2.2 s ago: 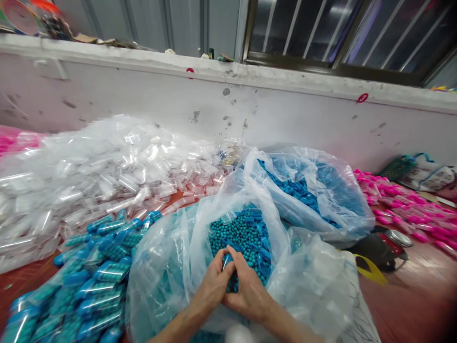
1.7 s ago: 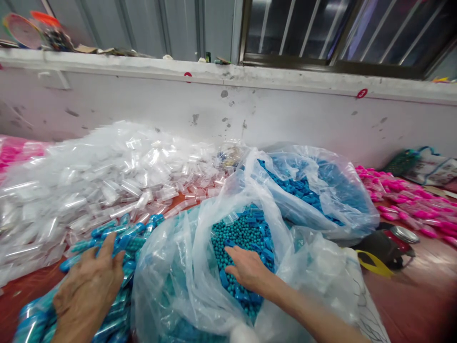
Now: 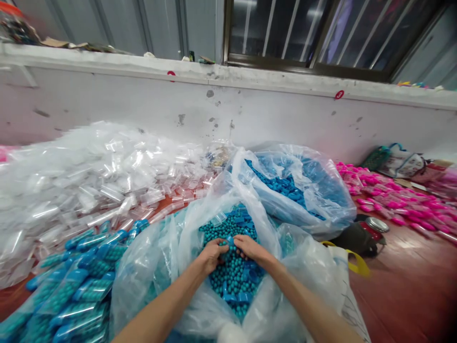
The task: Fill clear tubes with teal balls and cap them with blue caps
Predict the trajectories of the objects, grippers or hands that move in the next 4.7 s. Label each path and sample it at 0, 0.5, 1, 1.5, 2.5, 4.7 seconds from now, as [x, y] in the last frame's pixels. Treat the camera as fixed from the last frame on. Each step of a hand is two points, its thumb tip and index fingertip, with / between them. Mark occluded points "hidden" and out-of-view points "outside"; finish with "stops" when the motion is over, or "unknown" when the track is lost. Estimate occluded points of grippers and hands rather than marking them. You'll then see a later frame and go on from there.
clear plastic tube: [223, 250] [221, 254] [217, 262] [218, 263] [216, 270] hidden
blue cap: hidden [224, 243] [219, 248] [219, 251] [218, 255] hidden
translucent plastic bag of teal balls: [196, 269] [196, 269] [196, 269] [196, 269] [196, 269] [215, 266]
left hand: [232, 247]/[228, 246] [227, 248]/[224, 240] [222, 249]/[221, 243] unknown
right hand: [235, 242]/[232, 249] [229, 242]/[223, 249] [227, 252]/[220, 255] [218, 269]/[217, 237] [210, 293]/[214, 240] [238, 201]/[241, 210]

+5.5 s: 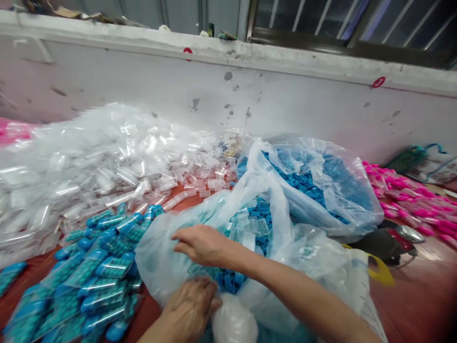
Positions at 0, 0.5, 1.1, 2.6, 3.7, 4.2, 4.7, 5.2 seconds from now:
translucent plastic bag of teal balls: [218, 259] [213, 262] [215, 266] [222, 272] stops
clear plastic tube: hidden hidden hidden [222, 265] [217, 268] [218, 274] stops
blue cap: hidden hidden hidden hidden [234, 254] [225, 260] [220, 262] [223, 264]
left hand: [213, 296]/[216, 292] [197, 318]/[188, 333] [195, 311]/[193, 323] [229, 262]/[226, 265] [221, 262]/[218, 265] [225, 269]/[224, 265] [223, 264]/[222, 254] [225, 266]/[223, 258]

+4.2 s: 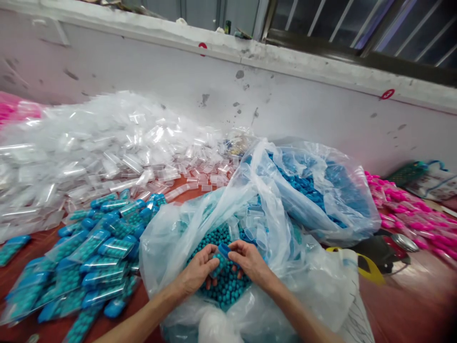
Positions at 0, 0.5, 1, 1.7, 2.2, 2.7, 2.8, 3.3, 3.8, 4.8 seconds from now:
clear plastic tube: [216, 263] [216, 264] [218, 265] [221, 272] hidden hidden hidden hidden hidden hidden
clear plastic tube: hidden hidden hidden hidden [235, 229] [233, 228] [234, 237] [230, 255] [245, 239] [230, 241]
left hand: [224, 258]/[222, 255] [223, 253]/[221, 246] [224, 255]/[222, 248] [225, 260]/[226, 255] [135, 228]/[126, 206] [220, 249]/[229, 229] [220, 249]/[230, 229] [216, 250]/[220, 253] [234, 231]/[228, 216] [241, 243]/[240, 244]
right hand: [228, 252]/[224, 252] [231, 261]/[219, 261] [229, 252]/[226, 248] [212, 289]/[219, 250] [245, 261]/[245, 262] [238, 234]/[233, 234] [238, 237]/[234, 242] [239, 251]/[238, 258] [247, 242]/[247, 249] [248, 242]/[243, 232]

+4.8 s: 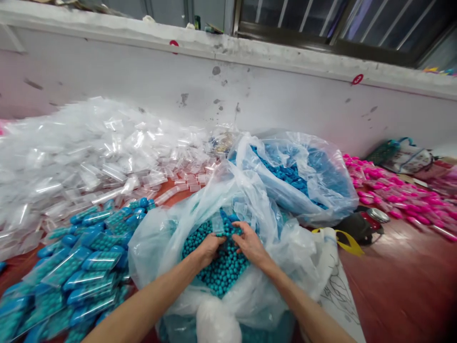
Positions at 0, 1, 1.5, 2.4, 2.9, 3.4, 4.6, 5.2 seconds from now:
clear plastic tube: [220, 238] [212, 253] [214, 255] [213, 262] [214, 260] [210, 261] [216, 260] [217, 263]
blue cap: hidden [232, 231] [219, 240] [217, 249] [218, 246] [213, 249] [220, 247] [219, 251]
blue cap: hidden hidden [233, 230] [233, 246] [234, 256] [232, 255] hidden hidden
left hand: [231, 239]/[230, 240] [213, 248]/[216, 247] [218, 246]/[216, 249] [220, 250]/[220, 242] [221, 248]/[221, 243] [218, 252]/[217, 244] [223, 256]/[221, 244] [222, 256]/[221, 249]
right hand: [237, 237]/[232, 228] [229, 237]/[228, 236] [222, 237]/[223, 230] [227, 255]/[215, 252] [228, 254]/[220, 243] [228, 254]/[224, 241] [222, 251]/[219, 243] [223, 254]/[214, 244]

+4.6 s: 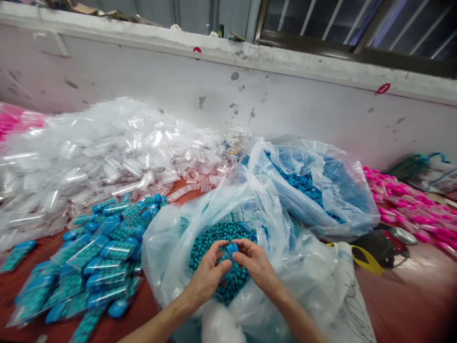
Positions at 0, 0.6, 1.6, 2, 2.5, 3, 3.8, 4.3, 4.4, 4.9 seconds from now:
clear plastic tube: [226, 262] [226, 265] [228, 276] [231, 275] [227, 279] [226, 284] hidden hidden hidden hidden
blue cap: [231, 250] [229, 253] [226, 261] [231, 260] [226, 263] [224, 268] hidden hidden hidden hidden
clear plastic tube: hidden hidden [250, 253] [250, 253] [250, 253] [250, 253] [235, 252] [227, 252] [230, 251] [228, 258]
left hand: [234, 259]/[231, 246] [232, 258]/[231, 252] [236, 263]/[234, 256] [236, 265]/[234, 253] [230, 266]/[229, 257] [232, 262]/[230, 262] [181, 246]/[181, 228] [234, 260]/[236, 251] [236, 259]/[234, 246] [225, 271]/[230, 262]
right hand: [233, 253]/[230, 245] [232, 257]/[224, 245] [220, 295]/[224, 248] [225, 299]/[230, 246] [221, 298]/[223, 253] [217, 302]/[222, 257] [250, 254]/[242, 251] [236, 265]/[229, 260] [235, 261]/[229, 253] [235, 250]/[231, 254]

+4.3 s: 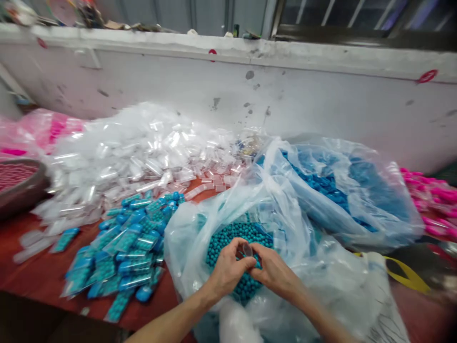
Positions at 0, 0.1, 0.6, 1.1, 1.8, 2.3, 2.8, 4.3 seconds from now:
clear plastic tube: [243, 252] [247, 251] [245, 258] [228, 252] [251, 237] [245, 246] [245, 255] [243, 265]
blue cap: hidden hidden hidden hidden [264, 235] [254, 234] [248, 244] [240, 251]
left hand: [250, 260]/[252, 251] [252, 260]/[250, 246] [241, 271]/[246, 261] [218, 262]/[222, 259] [255, 242]/[252, 243] [251, 243]/[245, 241] [251, 246]/[246, 238] [247, 256]/[247, 250]
right hand: [252, 266]/[245, 259] [251, 262]/[245, 253] [252, 251]/[247, 254] [251, 247]/[246, 239] [266, 243]/[264, 229] [261, 241]/[253, 232] [255, 247]/[251, 258] [234, 288]/[239, 242]

